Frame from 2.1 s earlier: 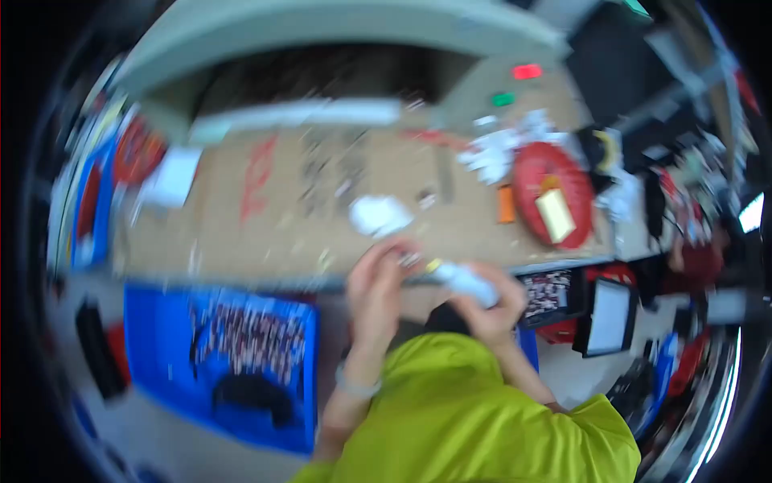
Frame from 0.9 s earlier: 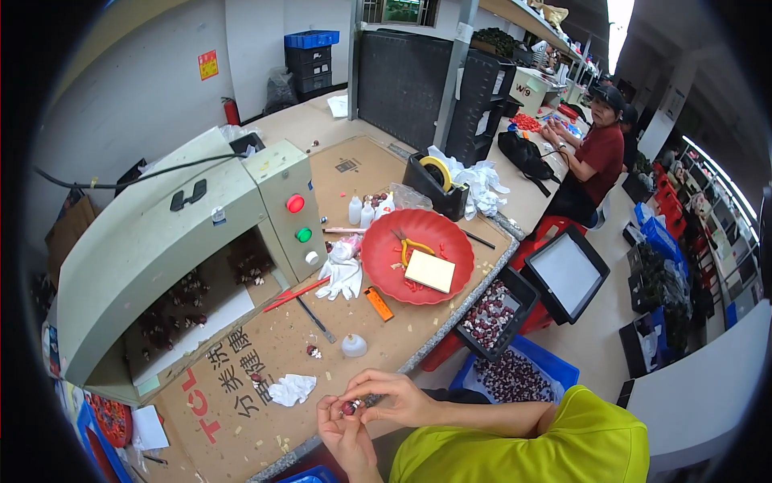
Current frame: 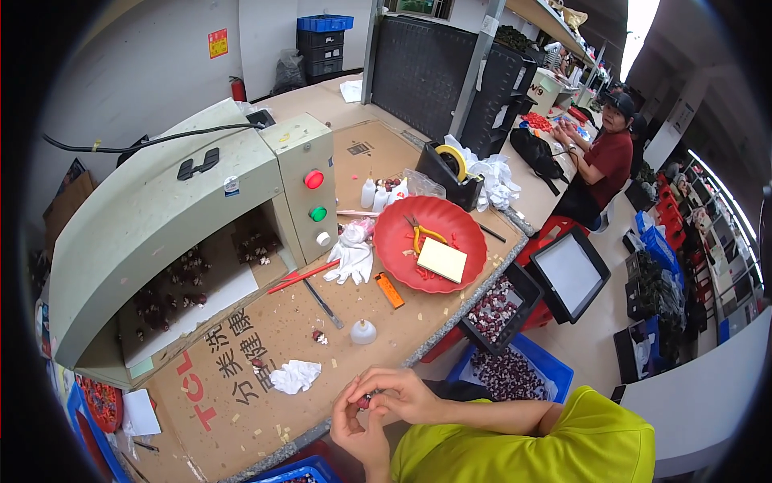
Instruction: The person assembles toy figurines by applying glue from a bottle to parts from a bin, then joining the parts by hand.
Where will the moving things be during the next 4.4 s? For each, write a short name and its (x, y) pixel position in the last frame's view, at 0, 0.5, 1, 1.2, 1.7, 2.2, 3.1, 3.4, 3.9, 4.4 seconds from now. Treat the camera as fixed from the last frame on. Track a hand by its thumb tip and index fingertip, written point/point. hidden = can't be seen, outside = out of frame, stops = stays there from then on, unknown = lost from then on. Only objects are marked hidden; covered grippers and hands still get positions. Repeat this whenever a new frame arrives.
small maroon and white figurine: (364, 402) (361, 407) (367, 405) (364, 409) (374, 418) (387, 403) (382, 399) (382, 399) (378, 396) (377, 406)
left hand: (386, 400)/(351, 385) (372, 404)/(347, 390) (378, 402)/(350, 387) (378, 406)/(348, 390) (392, 411)/(360, 397) (406, 404)/(376, 388) (398, 399)/(371, 385) (398, 399)/(371, 385) (397, 403)/(366, 379) (370, 408)/(374, 403)
right hand: (368, 404)/(355, 396) (371, 407)/(355, 402) (377, 408)/(364, 402) (378, 406)/(364, 403) (392, 412)/(376, 409) (395, 402)/(379, 400) (389, 400)/(374, 397) (388, 400)/(374, 397) (385, 402)/(371, 392) (383, 407)/(376, 398)

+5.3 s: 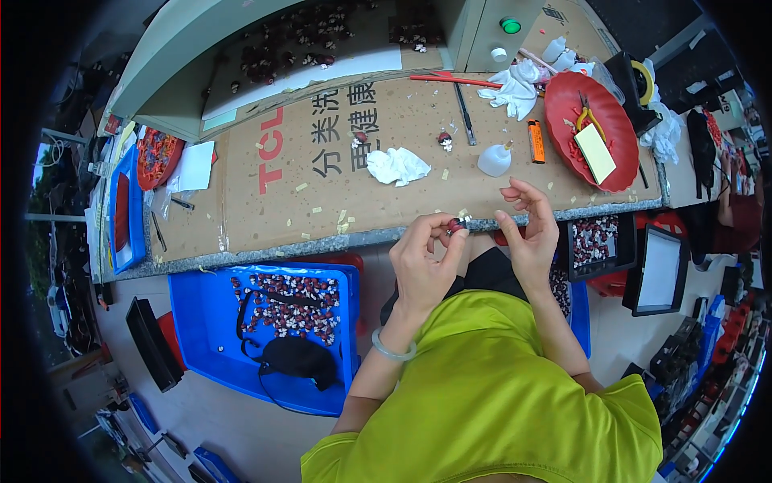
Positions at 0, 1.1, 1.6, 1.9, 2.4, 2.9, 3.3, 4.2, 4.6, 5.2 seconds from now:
white glue bottle with yellow nozzle: (495, 161) (494, 161) (454, 164) (467, 155) (513, 174) (503, 227) (502, 230) (507, 221) (499, 221) hidden
small maroon and white figurine: hidden hidden hidden hidden (432, 182) (440, 208) (435, 204) (424, 202) (416, 201) (422, 204)
left hand: (459, 232)/(450, 219) (220, 206)/(204, 198) (289, 87)/(296, 74) (306, 27)/(305, 17) (427, 188)/(417, 159) (443, 217)/(437, 193) (436, 210)/(436, 189) (432, 204)/(430, 189) (428, 207)/(418, 183) (435, 212)/(425, 188)
right hand: (501, 214)/(516, 182) (481, 163)/(488, 144) (455, 173)/(461, 151) (462, 165)/(471, 143) (500, 185)/(514, 158) (495, 242)/(512, 218) (490, 242)/(508, 214) (498, 234)/(512, 208) (491, 234)/(505, 206) unknown

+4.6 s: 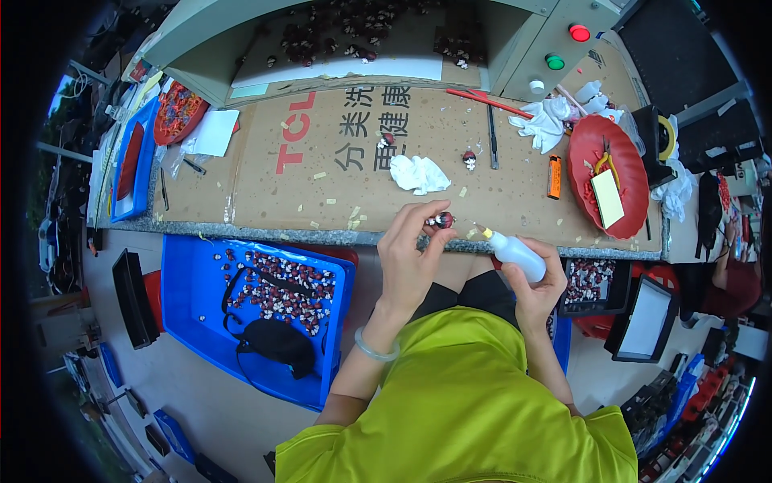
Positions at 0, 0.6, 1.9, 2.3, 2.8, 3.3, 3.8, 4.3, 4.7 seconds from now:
white glue bottle with yellow nozzle: (516, 256) hidden (532, 240) (517, 189) stops
small maroon and white figurine: (440, 221) (446, 225) (448, 236) (451, 247) (451, 245) (465, 272) (455, 272) (454, 275) (446, 281)
left hand: (450, 228)/(447, 204) (457, 236)/(453, 211) (455, 242)/(449, 221) (459, 252)/(450, 234) (457, 251)/(452, 233) (468, 284)/(469, 261) (462, 280)/(462, 264) (459, 288)/(461, 274) (449, 290)/(455, 277)

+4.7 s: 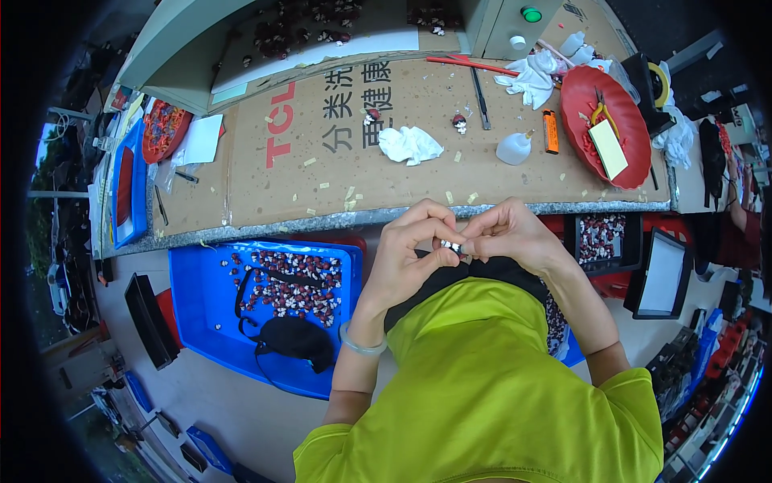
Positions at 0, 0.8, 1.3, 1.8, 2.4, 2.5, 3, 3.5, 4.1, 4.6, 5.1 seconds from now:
small maroon and white figurine: (454, 248) (462, 241) (462, 237) (478, 233) (472, 228) (471, 229) (470, 238) (447, 236) (445, 227) (439, 219) hidden
left hand: (458, 257)/(462, 242) (459, 253)/(460, 242) (456, 251)/(459, 236) (468, 248)/(470, 236) (461, 238)/(463, 231) (460, 238)/(462, 231) (457, 248)/(460, 232) (445, 239)/(451, 224) (444, 230)/(450, 214) (445, 227)/(449, 209) (300, 265)/(297, 265)
right hand: (471, 248)/(461, 248) (481, 244)/(465, 231) (478, 241)/(462, 225) (495, 234)/(483, 224) (488, 230)/(474, 218) (488, 230)/(473, 217) (484, 238)/(473, 225) (468, 237)/(446, 222) (466, 227)/(444, 212) (458, 222)/(444, 215) (535, 189)/(568, 155)

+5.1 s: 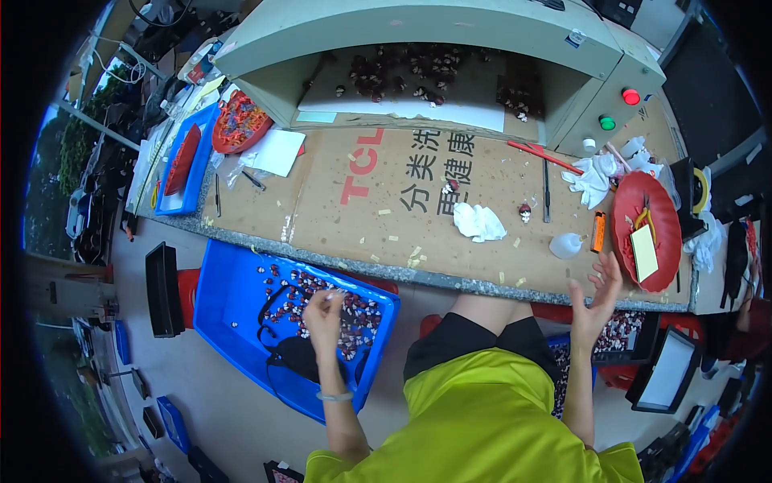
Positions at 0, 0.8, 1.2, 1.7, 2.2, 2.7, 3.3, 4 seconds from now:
white glue bottle with yellow nozzle: (566, 245) (560, 244) (563, 242) (567, 243) (565, 242) (565, 242) (565, 242) (575, 281)
small maroon and white figurine: hidden hidden hidden (471, 96) (501, 262) (503, 272) (516, 256) (517, 249)
left hand: (342, 300)/(339, 299) (451, 59)/(448, 51) (450, 64)/(449, 50) (476, 108)/(475, 91) (505, 269)/(503, 252) (509, 282)/(506, 261) (520, 265)/(519, 243) (520, 255)/(522, 241)
right hand: (574, 282)/(607, 255) (547, 248)/(560, 231) (548, 245)/(561, 229) (552, 247)/(567, 229) (708, 382)/(693, 345) (689, 378)/(665, 372) (551, 254)/(578, 222) (553, 290)/(573, 270)

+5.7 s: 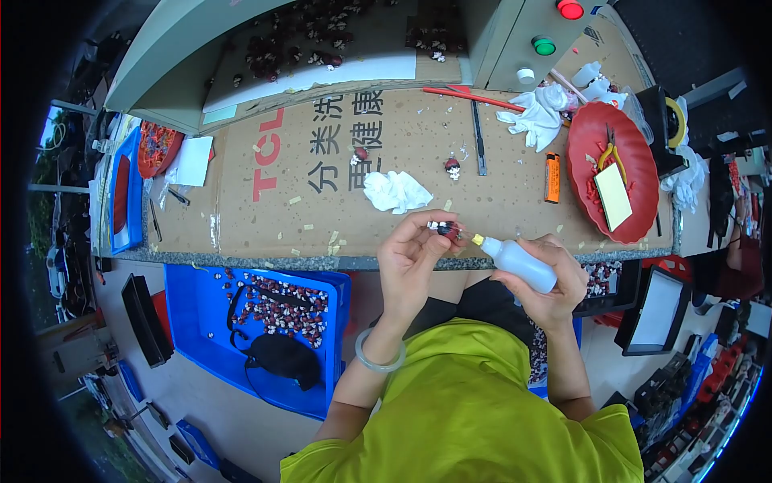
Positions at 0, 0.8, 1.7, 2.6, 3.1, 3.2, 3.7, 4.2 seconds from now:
white glue bottle with yellow nozzle: (522, 264) (533, 251) (525, 195) stops
small maroon and white figurine: (445, 228) (445, 226) (474, 256) (470, 250) (469, 257) stops
left hand: (448, 235)/(452, 215) (449, 233)/(453, 214) (482, 268)/(469, 216) (493, 259)/(480, 223) (490, 264)/(478, 231) (491, 263)/(479, 229) (490, 262)/(477, 227) (493, 269)/(476, 228)
right hand: (495, 275)/(525, 242) (509, 260)/(532, 226) (477, 270)/(474, 239) (483, 254)/(477, 233) (482, 259)/(477, 240) (482, 257)/(477, 238) stops

